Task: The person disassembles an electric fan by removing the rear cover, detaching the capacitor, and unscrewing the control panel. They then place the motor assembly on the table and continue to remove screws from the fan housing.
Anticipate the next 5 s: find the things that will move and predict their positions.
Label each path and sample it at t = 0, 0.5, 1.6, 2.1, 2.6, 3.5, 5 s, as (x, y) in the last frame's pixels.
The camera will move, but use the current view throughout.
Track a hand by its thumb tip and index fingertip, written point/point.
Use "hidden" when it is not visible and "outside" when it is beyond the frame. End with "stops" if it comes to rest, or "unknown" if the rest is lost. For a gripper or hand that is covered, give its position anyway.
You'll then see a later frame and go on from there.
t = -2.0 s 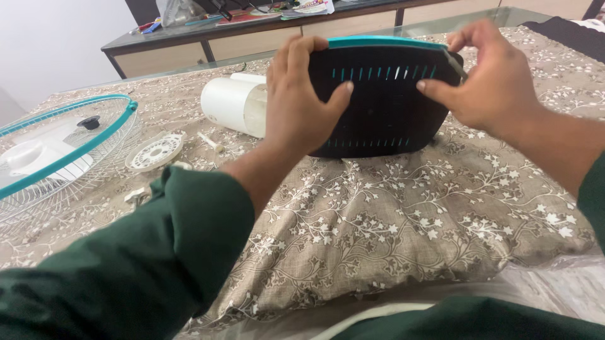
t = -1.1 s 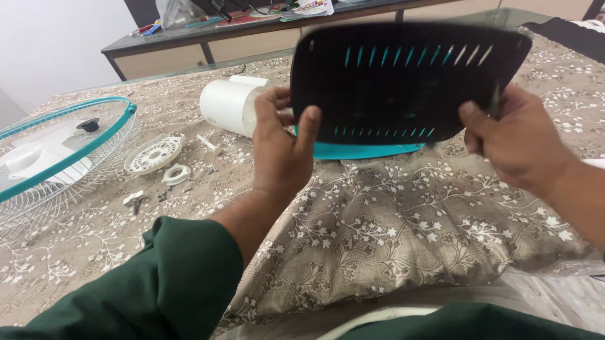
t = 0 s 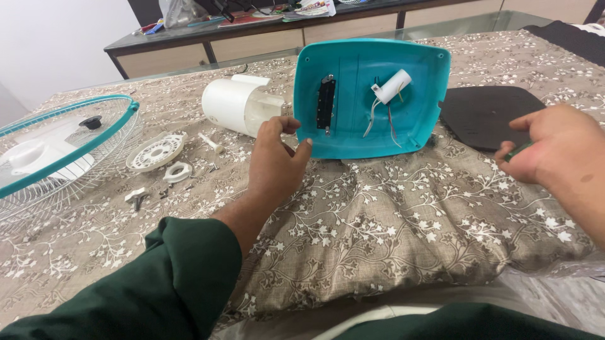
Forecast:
green-handled screwdriver: (518, 150) (407, 128) (383, 118) (387, 120) (386, 120) (376, 102) hidden
left hand: (309, 142)/(296, 124) (319, 91)/(306, 61) (331, 106)/(320, 48) (297, 94)/(316, 56) (300, 90)/(312, 59) (387, 116)/(380, 128) (393, 88)/(383, 112)
right hand: (521, 126)/(529, 134) (415, 105)/(400, 112) (385, 109)/(371, 119) (382, 103)/(380, 119) (376, 105)/(380, 120) (395, 90)/(411, 73) (398, 94)/(388, 37)

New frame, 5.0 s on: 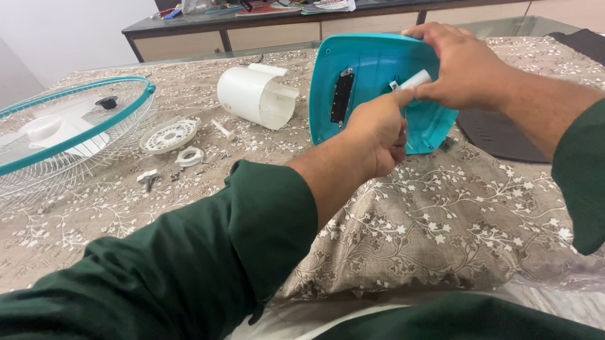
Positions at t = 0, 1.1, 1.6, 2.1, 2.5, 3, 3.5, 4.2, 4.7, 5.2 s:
green-handled screwdriver: hidden (388, 87) (375, 96) (379, 99) (365, 91) (296, 9) (323, 63) (378, 104) hidden hidden
left hand: (413, 86)/(401, 110) (393, 71)/(394, 90) (389, 86)/(390, 96) (389, 88)/(398, 99) (395, 74)/(390, 88) outside (347, 39)/(345, 61) (386, 94)/(383, 110) stops
right hand: (417, 93)/(412, 34) (435, 89)/(421, 32) (430, 89)/(419, 29) (430, 92)/(416, 33) (430, 87)/(415, 32) outside/(403, 3) (406, 84)/(401, 50) (426, 91)/(402, 39) (423, 92)/(401, 40) (423, 94)/(400, 42)

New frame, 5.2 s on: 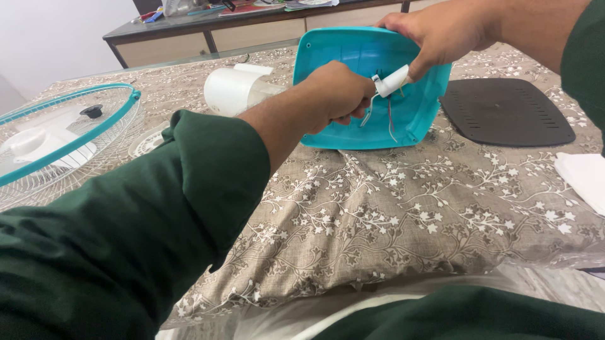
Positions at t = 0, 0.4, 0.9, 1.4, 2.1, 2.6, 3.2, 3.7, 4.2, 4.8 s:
green-handled screwdriver: hidden hidden (360, 96) (365, 100) (364, 126) (378, 61) (384, 60) (381, 62) (356, 71) (370, 61)
white cylindrical capacitor with wires: (394, 80) (394, 80) (394, 80) (394, 80) (394, 80) (394, 80) (395, 71) stops
left hand: (372, 91)/(366, 105) (369, 94)/(361, 111) (373, 78)/(383, 89) (377, 79)/(381, 93) (371, 89)/(375, 101) (375, 82)/(376, 69) (374, 78)/(373, 74) (376, 77)/(369, 70) (378, 79)/(370, 78) (374, 80)/(376, 71)
right hand: (408, 85)/(383, 34) (407, 85)/(381, 31) (411, 83)/(384, 31) (413, 81)/(383, 32) (411, 82)/(381, 29) (411, 81)/(383, 27) (414, 78)/(382, 23) stops

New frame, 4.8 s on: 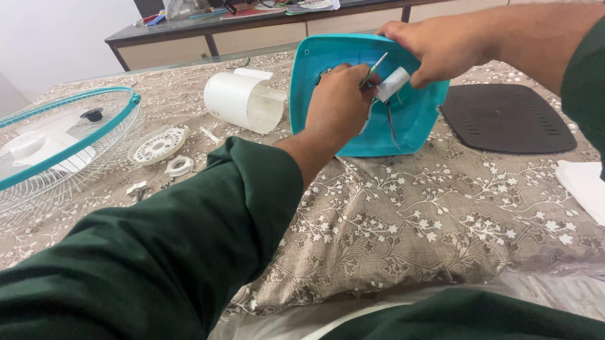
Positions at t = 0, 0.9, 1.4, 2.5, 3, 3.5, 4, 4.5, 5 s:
green-handled screwdriver: (370, 73) (368, 72) (371, 69) (385, 81) (387, 77) (364, 73) (358, 77) (352, 81) (347, 85)
white cylindrical capacitor with wires: (392, 84) (394, 85) (394, 84) (390, 78) (388, 71) (384, 68) (383, 68) (385, 68) (392, 86)
left hand: (374, 90)/(376, 82) (375, 90)/(368, 87) (379, 93)/(368, 91) (375, 91)/(367, 91) (380, 92)/(370, 89) (379, 88)/(370, 94) (375, 79)/(380, 89) (374, 88)/(374, 92) (382, 76)/(378, 94)
right hand: (413, 88)/(383, 33) (414, 88)/(384, 38) (415, 88)/(383, 34) (412, 89)/(382, 36) (413, 89)/(384, 39) (415, 87)/(386, 37) (413, 91)/(383, 38) (401, 92)/(384, 40) (398, 78)/(387, 41)

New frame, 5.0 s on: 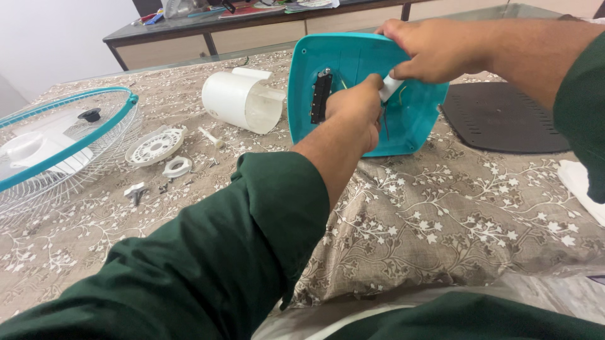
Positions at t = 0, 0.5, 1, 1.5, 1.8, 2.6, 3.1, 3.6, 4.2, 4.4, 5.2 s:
green-handled screwdriver: (345, 85) (357, 64) (373, 74) (370, 79) (368, 77) (375, 73) (357, 75) (351, 74) (343, 73) (347, 69) (355, 73)
white cylindrical capacitor with wires: (390, 86) (394, 80) (391, 85) (390, 88) (389, 87) (390, 84) (392, 80) (389, 79) (392, 85) (391, 86) (382, 72)
left hand: (380, 76)/(377, 93) (385, 89)/(366, 91) (384, 93)/(373, 87) (373, 94)/(377, 85) (369, 93)/(372, 86) (375, 91)/(363, 89) (376, 80)/(362, 98) (370, 91)/(373, 93) (377, 86)/(364, 100) (378, 81)/(370, 99) (371, 76)/(377, 93)
right hand: (396, 77)/(385, 39) (396, 94)/(379, 36) stops

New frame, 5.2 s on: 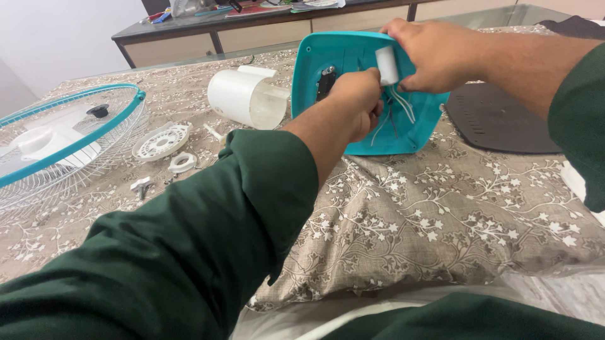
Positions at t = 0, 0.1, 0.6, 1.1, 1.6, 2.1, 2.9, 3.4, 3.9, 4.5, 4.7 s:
green-handled screwdriver: (360, 67) (359, 67) (356, 69) (352, 71) (353, 71) (358, 69) (377, 85) (348, 97) (274, 147) (277, 104) (293, 89)
white cylindrical capacitor with wires: (388, 66) (380, 65) (374, 65) (393, 72) (396, 79) (402, 80) (401, 105) (408, 137) (431, 158) stops
left hand: (377, 70)/(382, 88) (374, 72)/(381, 86) (375, 81)/(382, 90) (383, 85)/(373, 96) (379, 82)/(375, 101) (381, 83)/(371, 105) (379, 94)/(367, 96) (349, 117)/(340, 115) (275, 168)/(276, 160) (285, 124)/(282, 119) (305, 110)/(297, 108)
right hand: (406, 88)/(386, 29) (405, 89)/(387, 30) (405, 90)/(386, 31) (405, 93)/(385, 33) (402, 101)/(384, 34) (400, 99)/(378, 24) (397, 89)/(381, 101) (400, 136)/(389, 135) (419, 174)/(415, 155) (433, 161)/(432, 135) (433, 116)/(460, 107)

